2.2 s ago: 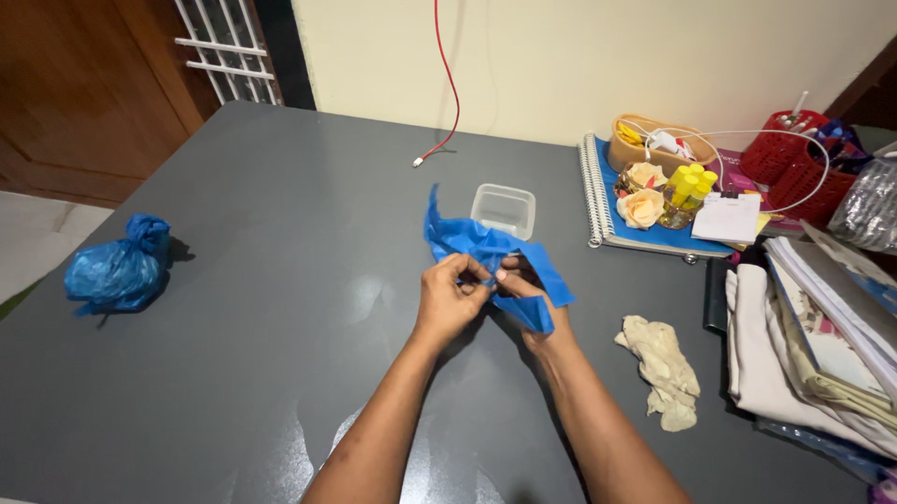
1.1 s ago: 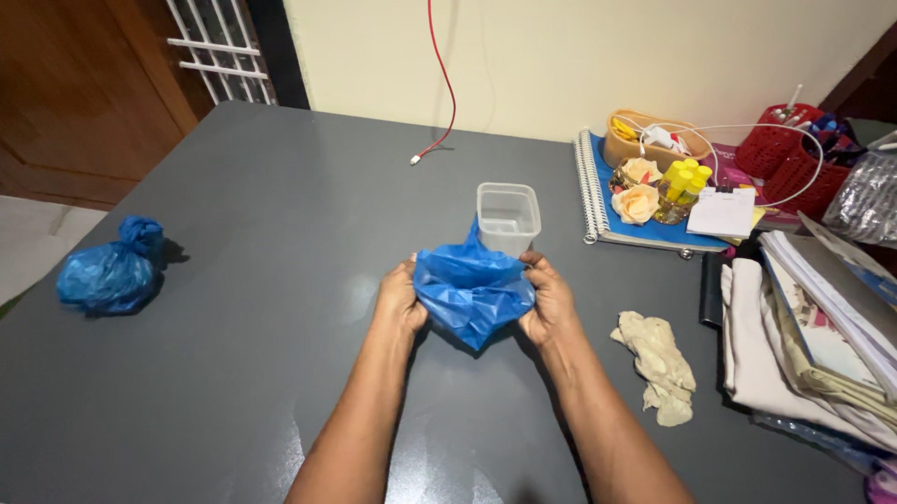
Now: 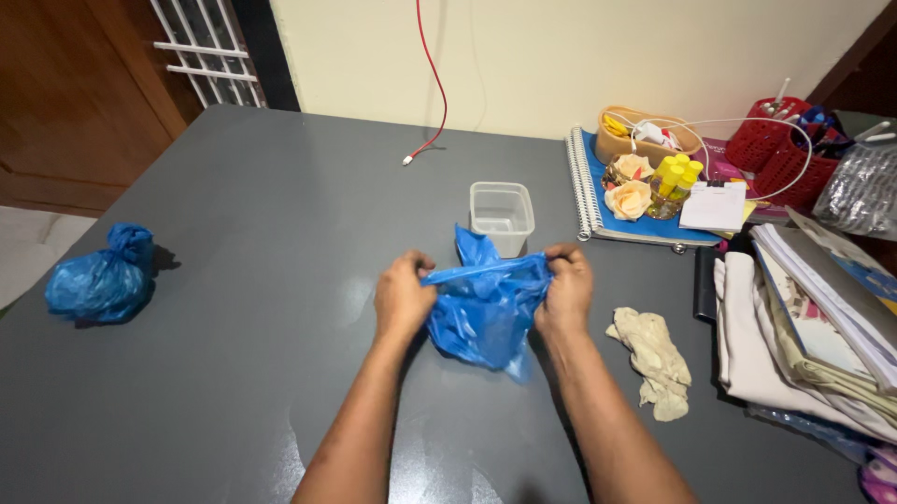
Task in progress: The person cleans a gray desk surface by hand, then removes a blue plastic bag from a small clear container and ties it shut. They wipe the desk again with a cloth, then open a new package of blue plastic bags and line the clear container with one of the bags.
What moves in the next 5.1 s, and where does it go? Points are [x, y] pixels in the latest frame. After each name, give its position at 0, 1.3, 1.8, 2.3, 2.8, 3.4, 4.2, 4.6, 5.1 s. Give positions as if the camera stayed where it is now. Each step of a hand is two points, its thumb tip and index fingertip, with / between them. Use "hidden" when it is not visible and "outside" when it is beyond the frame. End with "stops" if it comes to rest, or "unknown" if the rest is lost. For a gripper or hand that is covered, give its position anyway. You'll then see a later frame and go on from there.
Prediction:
open blue plastic bag: [484, 305] [452, 291] [452, 289] [470, 278] [460, 269] [462, 270] [487, 293] [485, 285] [490, 295]
left hand: [428, 267]/[429, 260] [396, 250]/[418, 253] [401, 257]/[389, 241] [458, 296]/[459, 255] [483, 299]/[432, 282] [476, 293]/[481, 276] [432, 272]/[445, 246] [415, 272]/[435, 258] [462, 292]/[437, 260]
right hand: [549, 264]/[551, 253] [517, 274]/[505, 263] [486, 302]/[466, 292] [514, 295]/[495, 254] [526, 276]/[509, 240] [515, 283]/[502, 237] [525, 269]/[506, 248] [548, 279]/[539, 265] [518, 286]/[515, 270]

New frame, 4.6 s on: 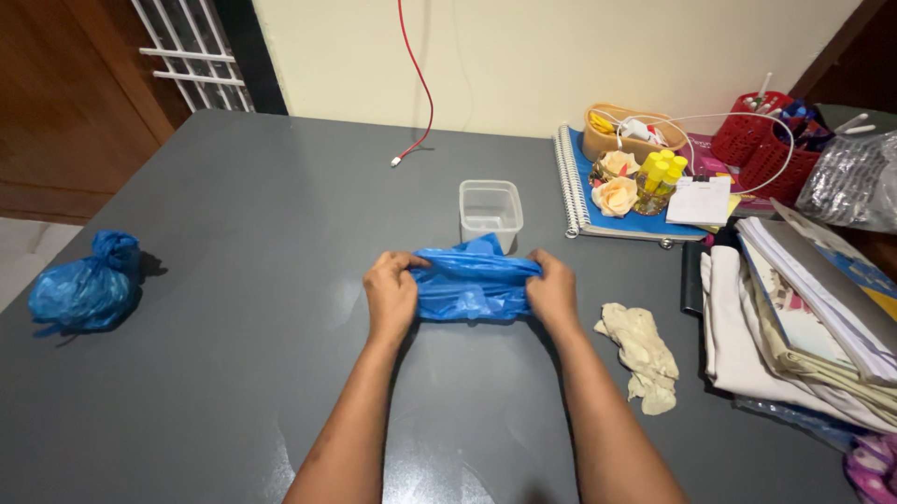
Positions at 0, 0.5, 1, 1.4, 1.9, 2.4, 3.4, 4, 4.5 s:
open blue plastic bag: [472, 284] [478, 295] [493, 289] [503, 209] [481, 267] [483, 300] [478, 290] [484, 313] [464, 301]
left hand: [402, 274]/[422, 259] [450, 292]/[425, 261] [449, 273]/[440, 256] [473, 184]/[459, 169] [456, 247]/[455, 233] [459, 256]/[443, 242] [448, 242]/[444, 228] [430, 249]/[432, 239] [491, 323]/[494, 306]
right hand: [537, 276]/[527, 263] [506, 285]/[504, 268] [541, 273]/[545, 244] [550, 216]/[555, 189] [502, 253]/[504, 236] [481, 284]/[511, 247] [520, 258]/[496, 242] [537, 263]/[525, 247] [499, 328]/[487, 247]

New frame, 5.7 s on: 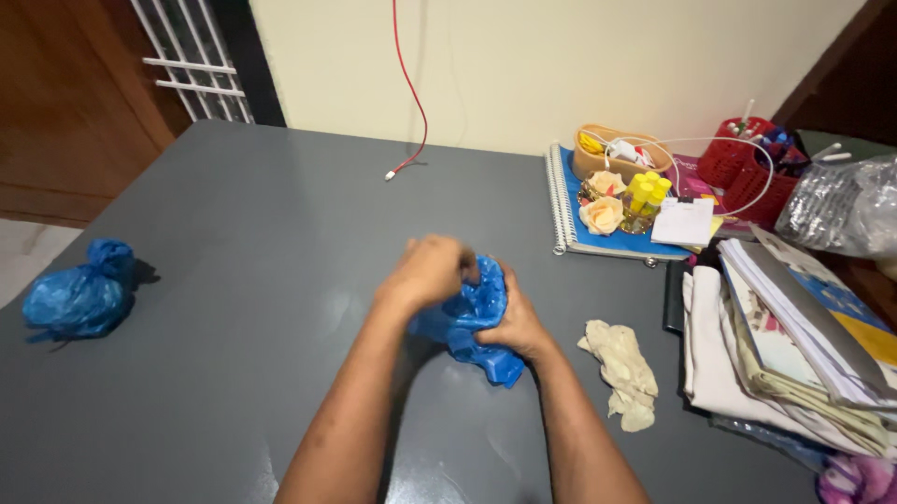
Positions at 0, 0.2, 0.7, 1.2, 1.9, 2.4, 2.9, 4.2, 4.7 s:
open blue plastic bag: [469, 315] [461, 301] [456, 300] [459, 299] [437, 291] [417, 291] [418, 291] [470, 293] [470, 285]
left hand: [464, 276]/[466, 272] [431, 233]/[433, 224] [410, 260]/[422, 250] [415, 279]/[417, 238] [414, 281]/[417, 250] [344, 267]/[343, 255] [354, 282]/[370, 281] [476, 308]/[459, 254] [499, 327]/[462, 314]
right hand: [476, 335]/[492, 259] [476, 330]/[494, 250] [471, 331]/[489, 247] [520, 289]/[512, 230] [415, 337]/[434, 253] [419, 342]/[430, 257] [427, 331]/[431, 258] [527, 293]/[524, 285] [520, 300]/[524, 284]

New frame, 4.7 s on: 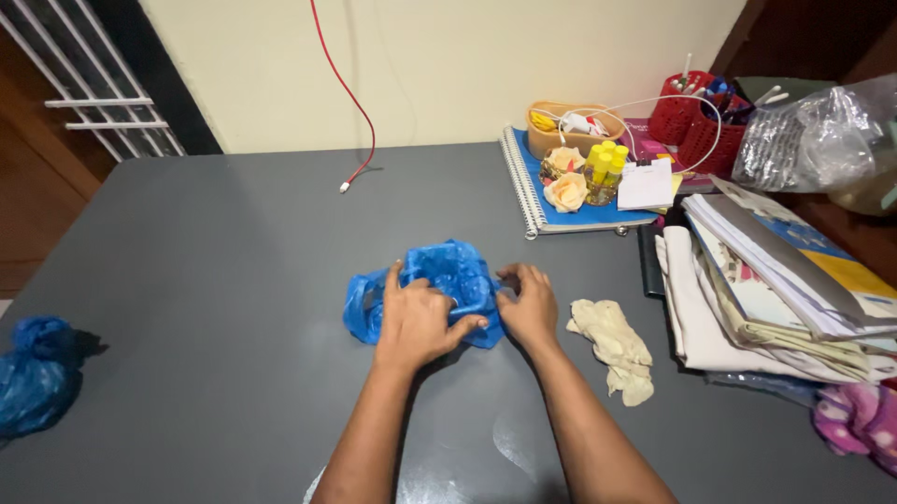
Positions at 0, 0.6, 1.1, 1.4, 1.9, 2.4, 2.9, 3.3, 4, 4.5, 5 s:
open blue plastic bag: [448, 284] [446, 305] [442, 306] [444, 305] [435, 314] [434, 305] [433, 296] [433, 296] [406, 287] [414, 289] [426, 289]
small clear plastic container: [448, 280] hidden hidden hidden hidden hidden hidden hidden [412, 274] [427, 276] [432, 277]
left hand: [484, 322]/[444, 315] [446, 302]/[463, 285] [456, 304]/[458, 293] [440, 298]/[439, 284] [433, 287]/[440, 281] [432, 265]/[432, 264] [418, 280]/[414, 274] [417, 289]/[420, 285] [370, 294]/[345, 264] [356, 300]/[343, 288] [389, 342]/[398, 324]
right hand: [501, 290]/[502, 272] [454, 322]/[473, 251] [453, 321]/[469, 249] [453, 320]/[466, 254] [455, 314]/[465, 253] [456, 315]/[461, 259] [453, 320]/[457, 263] [452, 324]/[457, 264] [443, 312]/[437, 268] [430, 311]/[424, 291] [433, 309]/[420, 289]

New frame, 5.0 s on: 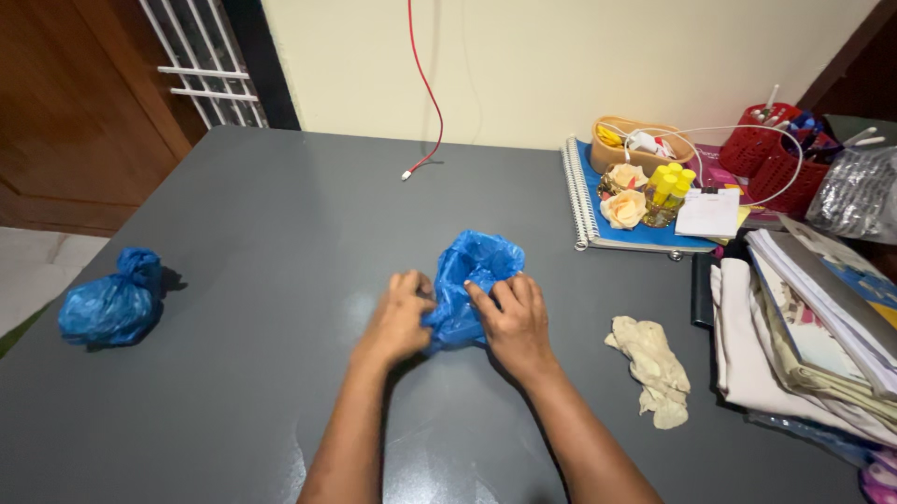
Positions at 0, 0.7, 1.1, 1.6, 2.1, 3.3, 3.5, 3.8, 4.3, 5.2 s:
open blue plastic bag: [469, 283] [480, 290] [470, 292] [465, 289] [474, 293] [458, 285] [450, 277] [447, 273] [447, 273] [445, 301]
small clear plastic container: [478, 272] [479, 275] [460, 277] [454, 273] [458, 274] [449, 274] [448, 273] [445, 271] [448, 268] [449, 288]
left hand: [424, 329]/[435, 313] [478, 312]/[455, 256] [464, 314]/[449, 298] [450, 305]/[438, 297] [456, 315]/[446, 304] [459, 309]/[441, 292] [459, 306]/[444, 293] [457, 301]/[441, 286] [437, 307]/[437, 280] [405, 285]/[398, 282]
right hand: [474, 303]/[466, 282] [523, 290]/[531, 268] [523, 296]/[514, 285] [518, 290]/[517, 302] [540, 276]/[519, 270] [502, 285]/[511, 294] [471, 305]/[476, 303] [457, 318]/[466, 321] [465, 316]/[463, 304] [482, 322]/[481, 320]

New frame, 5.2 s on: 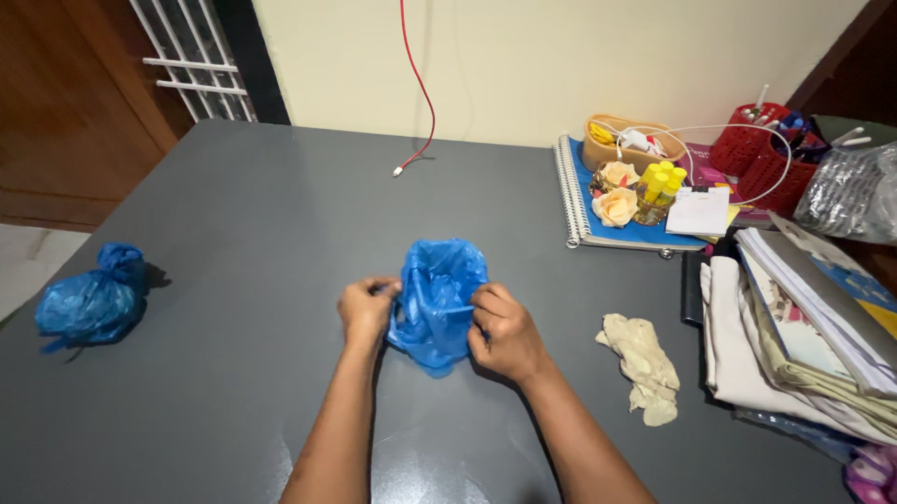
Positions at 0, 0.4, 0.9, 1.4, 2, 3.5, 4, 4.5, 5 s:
open blue plastic bag: [439, 301] [433, 298] [423, 304] [413, 312] [456, 276] [420, 308] [416, 322] [431, 304] [466, 269]
small clear plastic container: [443, 288] [437, 289] [426, 294] [412, 306] [464, 267] [423, 294] [415, 318] [434, 298] [475, 265]
left hand: [398, 284]/[391, 281] [382, 273]/[383, 265] [370, 279]/[374, 297] [374, 257]/[383, 267] [409, 287]/[398, 292] [389, 268]/[407, 264] [389, 285]/[392, 287] [393, 284]/[397, 267] [407, 293]/[417, 293]
right hand: [476, 323]/[475, 320] [470, 324]/[470, 324] [465, 336]/[466, 335] [455, 351]/[454, 346] [474, 312]/[474, 301] [462, 339]/[464, 337] [456, 354]/[459, 349] [461, 335]/[465, 333] [480, 312]/[478, 307]

